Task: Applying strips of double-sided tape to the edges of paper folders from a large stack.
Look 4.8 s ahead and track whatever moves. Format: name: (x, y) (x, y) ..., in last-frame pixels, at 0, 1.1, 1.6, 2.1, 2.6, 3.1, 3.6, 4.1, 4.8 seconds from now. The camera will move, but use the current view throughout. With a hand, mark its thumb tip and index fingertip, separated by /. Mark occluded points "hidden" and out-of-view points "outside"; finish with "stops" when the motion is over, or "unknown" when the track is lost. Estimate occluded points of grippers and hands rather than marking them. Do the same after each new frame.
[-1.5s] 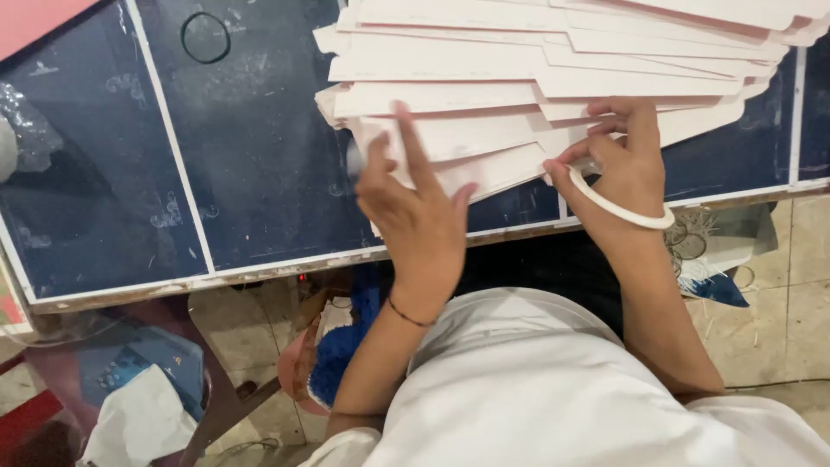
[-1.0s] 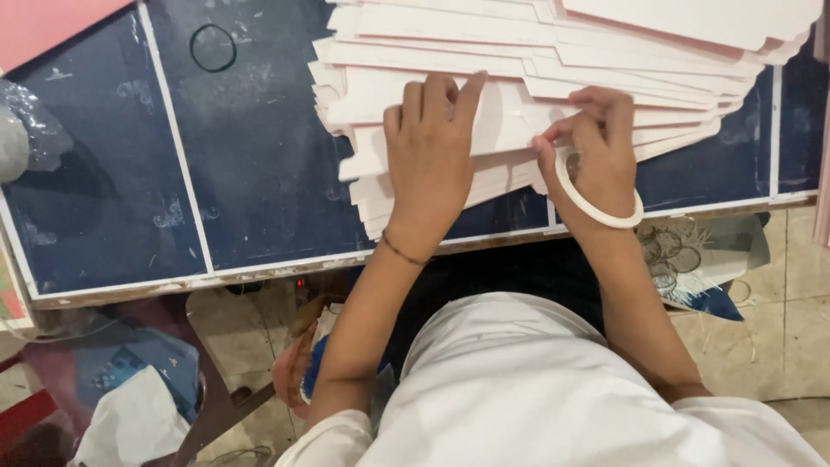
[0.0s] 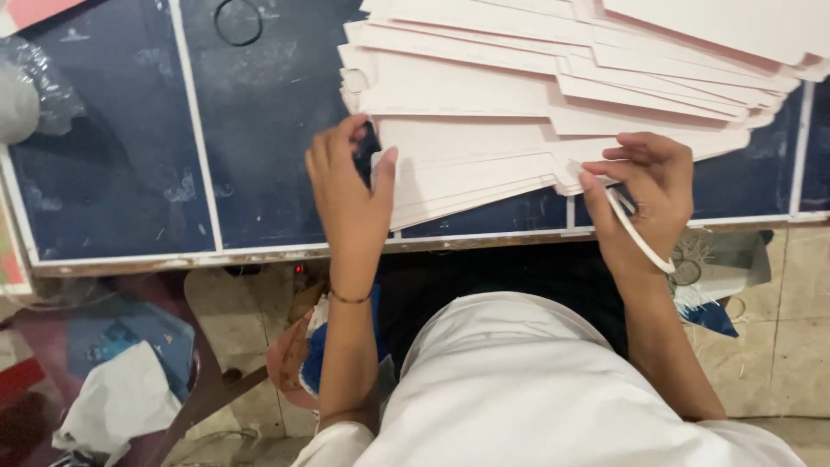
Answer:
white double-sided tape roll: (635, 227) (488, 238) (629, 210) (640, 212) (640, 202) (617, 242) (472, 252) (617, 225) (659, 220)
fanned stack of pale pink paper folders: (558, 97) (528, 106) (557, 96) (568, 97) (568, 97) (567, 99) (533, 108) (553, 102) (573, 98)
left hand: (387, 151)/(365, 120) (393, 207)/(381, 196) (459, 192)/(412, 131) (501, 129)/(533, 105) (542, 147)/(533, 86) (517, 133)/(512, 85) (391, 223)/(352, 190) (401, 225)/(361, 189) (480, 139)/(497, 142)
right hand: (586, 164)/(588, 161) (418, 200)/(425, 187) (558, 160)/(574, 170) (577, 139)/(599, 162) (578, 142)/(586, 136) (556, 185)/(558, 177) (406, 221)/(416, 226) (538, 184)/(559, 184) (593, 144)/(607, 155)

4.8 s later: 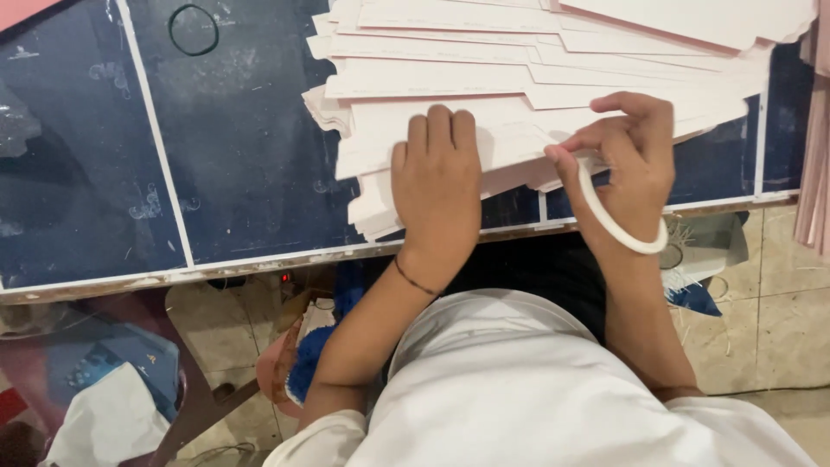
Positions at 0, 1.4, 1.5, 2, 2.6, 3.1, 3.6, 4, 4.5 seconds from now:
white double-sided tape roll: (621, 208) (578, 202) (588, 221) (586, 216) (454, 238) (537, 202) (595, 181) (636, 179) (606, 184)
fanned stack of pale pink paper folders: (532, 91) (528, 89) (529, 88) (518, 91) (501, 101) (504, 107) (523, 93) (535, 93) (533, 88)
left hand: (444, 136)/(460, 139) (508, 130)/(483, 79) (499, 130)/(486, 75) (346, 180)/(347, 191) (359, 206)/(354, 202) (368, 206)/(357, 196) (446, 179)/(417, 148) (501, 121)/(514, 112) (509, 136)/(504, 77)
right hand: (553, 136)/(568, 146) (527, 147)/(530, 151) (539, 162)/(540, 161) (532, 156)/(530, 152) (379, 215)/(383, 213) (458, 172)/(470, 176) (531, 153)/(548, 167) (568, 114)/(585, 126) (544, 125)/(552, 118)

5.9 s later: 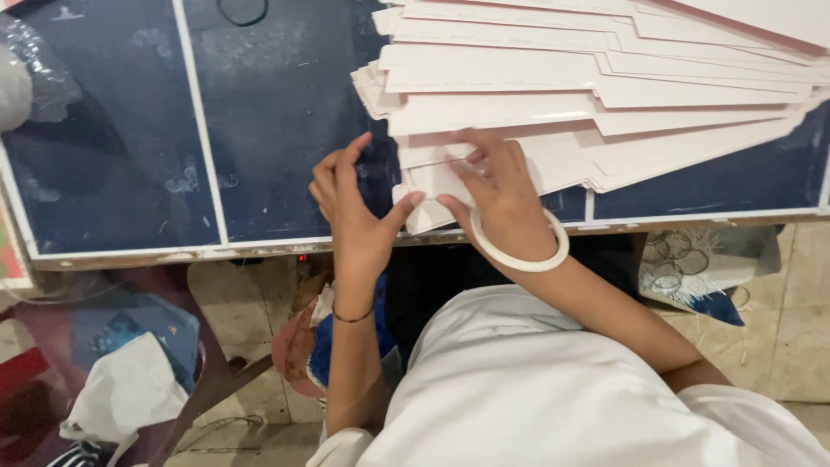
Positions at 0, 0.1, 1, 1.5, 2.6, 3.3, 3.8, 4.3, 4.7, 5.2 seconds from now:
white double-sided tape roll: (520, 236) (561, 226) (714, 191) (724, 196) (601, 228) (547, 227) (668, 196) (740, 197) (678, 185) (668, 223)
fanned stack of pale pink paper folders: (577, 91) (581, 90) (615, 80) (646, 58) (601, 82) (587, 89) (598, 85) (635, 62) (603, 77) (603, 83)
left hand: (427, 194)/(368, 137) (426, 196)/(368, 139) (604, 146)/(579, 120) (597, 49)/(625, 36) (454, 123)/(436, 66) (427, 203)/(378, 149) (534, 172)/(495, 85) (614, 43)/(654, 32) (576, 129)/(576, 42) (581, 123)/(580, 28)
right hand: (438, 188)/(450, 171) (482, 175)/(490, 169) (630, 115)/(658, 126) (676, 100)/(671, 104) (532, 178)/(532, 175) (473, 188)/(482, 188) (600, 148)/(618, 155) (685, 98)/(697, 107) (615, 118)/(620, 111) (612, 156)/(618, 149)

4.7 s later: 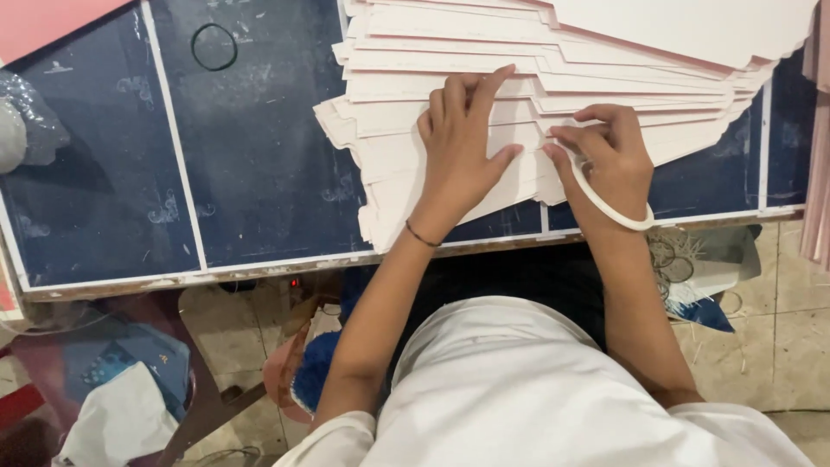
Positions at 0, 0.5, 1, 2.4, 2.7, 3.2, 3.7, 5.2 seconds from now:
white double-sided tape roll: (611, 196) (598, 230) (459, 249) (606, 196) (602, 207) (600, 239) (535, 249) (596, 217)
fanned stack of pale pink paper folders: (538, 101) (536, 106) (508, 116) (545, 97) (539, 105) (530, 116) (502, 116) (528, 110)
left hand: (522, 148)/(509, 72) (525, 143)/(509, 60) (382, 224)/(344, 173) (529, 166)/(495, 81) (519, 154)/(496, 96) (476, 169)/(461, 122) (406, 249)/(368, 212) (453, 207)/(415, 158)
right hand: (549, 138)/(553, 131) (543, 172)/(548, 165) (387, 227)/(394, 226) (548, 145)/(556, 150) (543, 153)/(549, 158) (541, 184)/(548, 178) (469, 204)/(470, 197) (530, 177)/(544, 184)

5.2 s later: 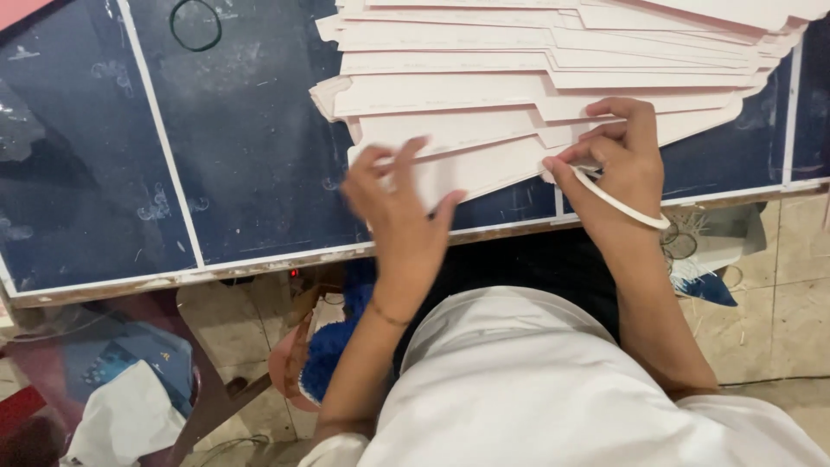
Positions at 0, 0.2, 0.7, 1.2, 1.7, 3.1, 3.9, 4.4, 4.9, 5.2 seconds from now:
white double-sided tape roll: (619, 198) (647, 207) (622, 188) (611, 203) (601, 206) (630, 190) (643, 176) (619, 184) (522, 235) (453, 242)
fanned stack of pale pink paper folders: (547, 84) (555, 84) (556, 70) (547, 80) (539, 79) (538, 86) (573, 67) (547, 76) (533, 95) (512, 99)
left hand: (464, 192)/(424, 141) (545, 198)/(535, 117) (557, 151)/(523, 58) (531, 142)/(494, 61) (535, 135)/(489, 56) (392, 211)/(339, 170) (481, 74)/(530, 43) (534, 131)/(501, 63) (388, 149)/(369, 125) (369, 218)/(366, 213)
right hand: (547, 157)/(562, 165) (573, 135)/(592, 140) (566, 128)/(564, 128) (547, 144)/(552, 147) (549, 148)/(547, 147) (549, 156)/(564, 158) (575, 109)/(584, 112) (553, 131)/(558, 133) (450, 204)/(453, 197) (380, 222)/(390, 220)

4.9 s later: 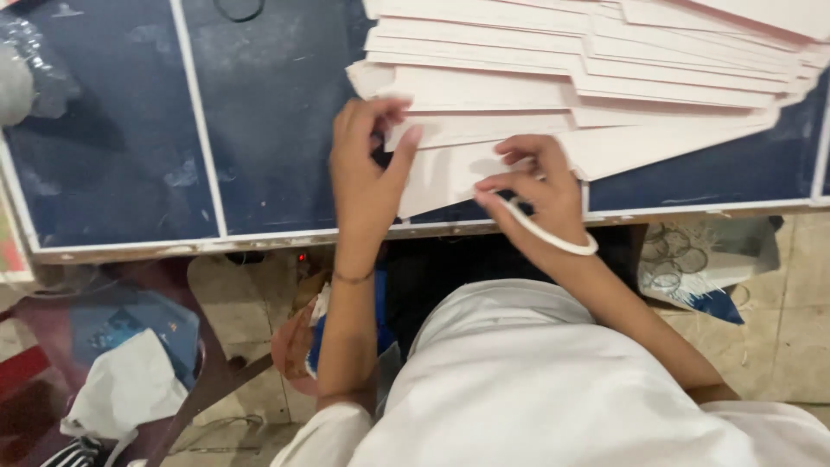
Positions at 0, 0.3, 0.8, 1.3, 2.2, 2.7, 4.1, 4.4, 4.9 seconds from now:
white double-sided tape roll: (549, 226) (477, 228) (485, 222) (661, 195) (647, 196) (702, 200) (561, 230) (485, 231) (606, 212)
fanned stack of pale pink paper folders: (573, 84) (551, 88) (542, 84) (574, 74) (587, 82) (619, 67) (574, 83) (552, 83) (566, 82)
left hand: (422, 130)/(405, 103) (394, 198)/(391, 193) (405, 199)/(389, 187) (410, 192)/(398, 187) (487, 176)/(400, 158) (539, 97)/(556, 100) (415, 149)/(388, 101) (401, 207)/(361, 161) (415, 211)/(367, 163)
right hand: (478, 189)/(481, 182) (406, 203)/(416, 202) (414, 199)/(416, 194) (562, 187)/(575, 152) (585, 154)/(595, 164) (635, 111)/(644, 127) (486, 194)/(488, 194) (412, 210)/(423, 209) (520, 177)/(540, 177)

